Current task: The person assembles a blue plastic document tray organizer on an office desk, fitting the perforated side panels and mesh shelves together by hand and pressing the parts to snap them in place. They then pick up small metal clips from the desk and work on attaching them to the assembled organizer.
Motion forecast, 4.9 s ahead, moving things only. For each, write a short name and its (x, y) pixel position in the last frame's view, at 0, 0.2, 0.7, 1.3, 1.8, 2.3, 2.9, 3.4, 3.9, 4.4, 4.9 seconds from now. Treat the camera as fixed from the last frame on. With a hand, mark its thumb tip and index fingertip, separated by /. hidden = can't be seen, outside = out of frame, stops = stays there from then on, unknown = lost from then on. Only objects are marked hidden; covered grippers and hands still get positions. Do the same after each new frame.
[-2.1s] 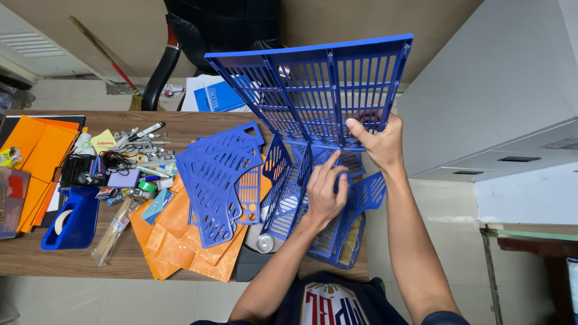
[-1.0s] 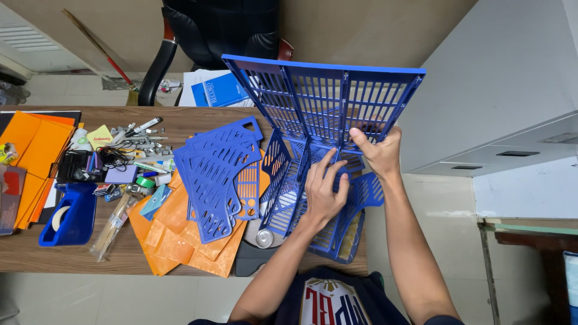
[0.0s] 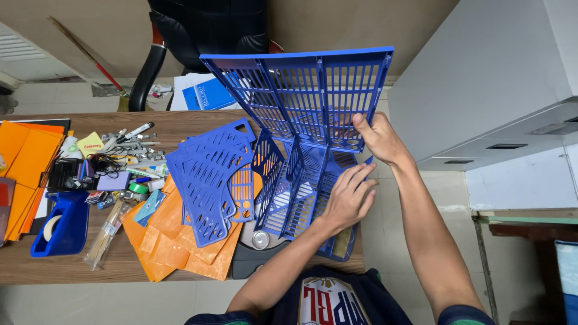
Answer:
blue plastic document tray organizer: (305, 144) (301, 143) (300, 144) (301, 148) (320, 146) (337, 145) (338, 141) (329, 153) (322, 141) (324, 149) (325, 151)
left hand: (373, 192)/(375, 181) (363, 188)/(366, 177) (358, 186)/(360, 172) (357, 185)/(360, 168) (365, 197)/(369, 174) (266, 109)/(253, 81) (287, 105)/(297, 110) (277, 117)/(287, 120) (246, 91)/(280, 91) (286, 91)/(303, 106) (283, 87)/(302, 103)
right hand: (356, 117)/(344, 125) (349, 117)/(338, 124) (346, 118)/(335, 125) (344, 121)/(349, 136) (369, 137)/(357, 138) (391, 142)/(380, 127) (400, 146)/(386, 150) (380, 149)/(375, 152) (414, 121)/(403, 106) (402, 124)/(386, 127) (396, 126)/(385, 132)

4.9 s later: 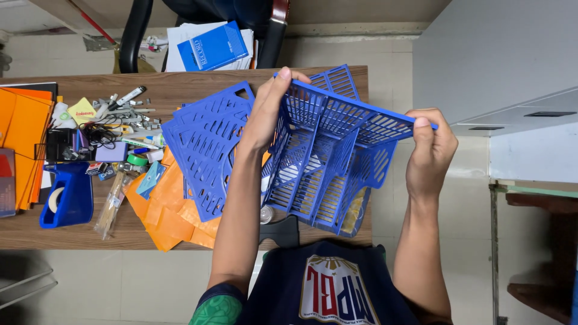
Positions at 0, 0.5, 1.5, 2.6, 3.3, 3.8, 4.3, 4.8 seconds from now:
blue plastic document tray organizer: (334, 146) (330, 147) (317, 142) (307, 149) (311, 150) (330, 161) (325, 159) (332, 159)
left hand: (285, 70)/(308, 86) (274, 73)/(290, 78) (363, 167)/(360, 147) (376, 171)/(363, 161) (369, 167)/(360, 170) (306, 122)/(304, 108) (291, 92)/(294, 81) (266, 111)/(279, 98)
right hand: (422, 118)/(407, 123) (411, 119)/(397, 127) (403, 108)/(387, 112) (377, 107)/(369, 109) (377, 124)/(373, 118) (386, 133)/(375, 134) (387, 127)/(375, 130) (407, 161)/(412, 137)

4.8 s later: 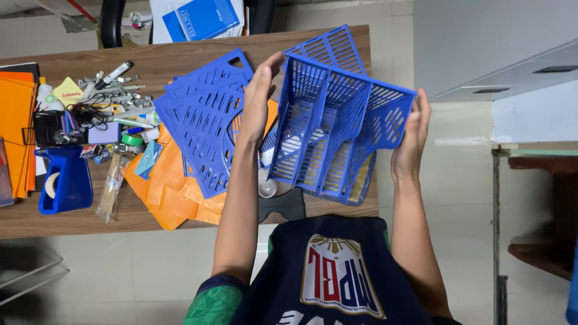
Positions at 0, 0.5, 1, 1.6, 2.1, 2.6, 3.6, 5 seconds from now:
left hand: (267, 67)/(279, 54) (254, 166)/(260, 158) (265, 214)/(266, 206) (213, 233)/(215, 224) (138, 227)/(142, 219) (126, 226)/(130, 219) (119, 118)/(119, 106) (142, 119)/(140, 107)
right hand: (418, 114)/(421, 90) (383, 190)/(402, 174) (285, 227)/(281, 223) (226, 253)/(224, 248) (160, 247)/(160, 243) (139, 214)/(139, 215) (137, 118)/(129, 105) (149, 120)/(147, 105)

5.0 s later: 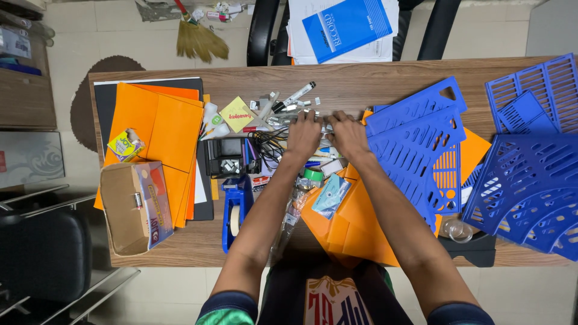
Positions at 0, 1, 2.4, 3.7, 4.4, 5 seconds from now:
bunch of small metal clips: hidden hidden (317, 130) (321, 146) (235, 171) (226, 173)
bunch of small metal clips: hidden hidden (325, 130) (332, 134) (261, 160) (233, 174)
left hand: (318, 136)/(318, 122) (320, 137)/(320, 123) (318, 131)/(321, 125) (320, 149)/(321, 139) (239, 169)/(232, 159) (222, 179)/(219, 154)
right hand: (329, 138)/(329, 119) (330, 140)/(330, 121) (329, 140)/(326, 124) (335, 137)/(332, 129) (262, 160)/(261, 154) (233, 175)/(226, 166)

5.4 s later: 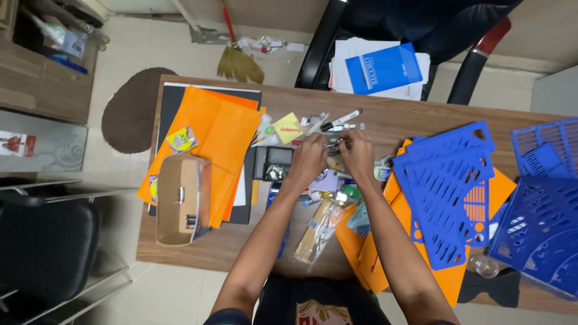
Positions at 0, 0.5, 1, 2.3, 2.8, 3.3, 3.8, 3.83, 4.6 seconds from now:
bunch of small metal clips: hidden hidden hidden (334, 138) (268, 167) (271, 168) hidden hidden hidden
left hand: (325, 149)/(326, 139) (332, 137)/(338, 128) (331, 138)/(335, 135) (327, 140)/(326, 134) (265, 172)/(264, 159) (264, 170)/(265, 154) (337, 140)/(341, 129) (340, 139)/(344, 129) (350, 138)/(355, 134)
right hand: (341, 142)/(342, 134) (349, 137)/(343, 123) (351, 138)/(345, 127) (339, 143)/(341, 134) (270, 170)/(269, 160) (276, 170)/(274, 159) (363, 140)/(365, 131) (364, 140)/(366, 130) (369, 142)/(366, 133)

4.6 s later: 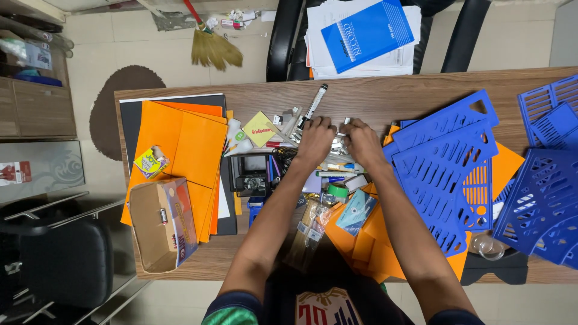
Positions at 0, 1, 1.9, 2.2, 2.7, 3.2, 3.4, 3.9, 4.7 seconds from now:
bunch of small metal clips: hidden hidden (265, 177) (241, 187) hidden hidden hidden hidden hidden
left hand: (325, 138)/(331, 131) (326, 138)/(334, 132) (256, 182)/(256, 174) (237, 191)/(239, 178) (306, 158)/(307, 147) (327, 131)/(337, 121) (328, 131)/(337, 124) (329, 130)/(334, 129) (333, 129)/(335, 125)
right hand: (346, 140)/(342, 130) (347, 142)/(346, 129) (273, 168)/(270, 163) (250, 186)/(245, 181) (339, 151)/(340, 141) (359, 139)/(347, 120) (356, 141)/(346, 124) (354, 138)/(352, 126) (354, 136)/(352, 123)

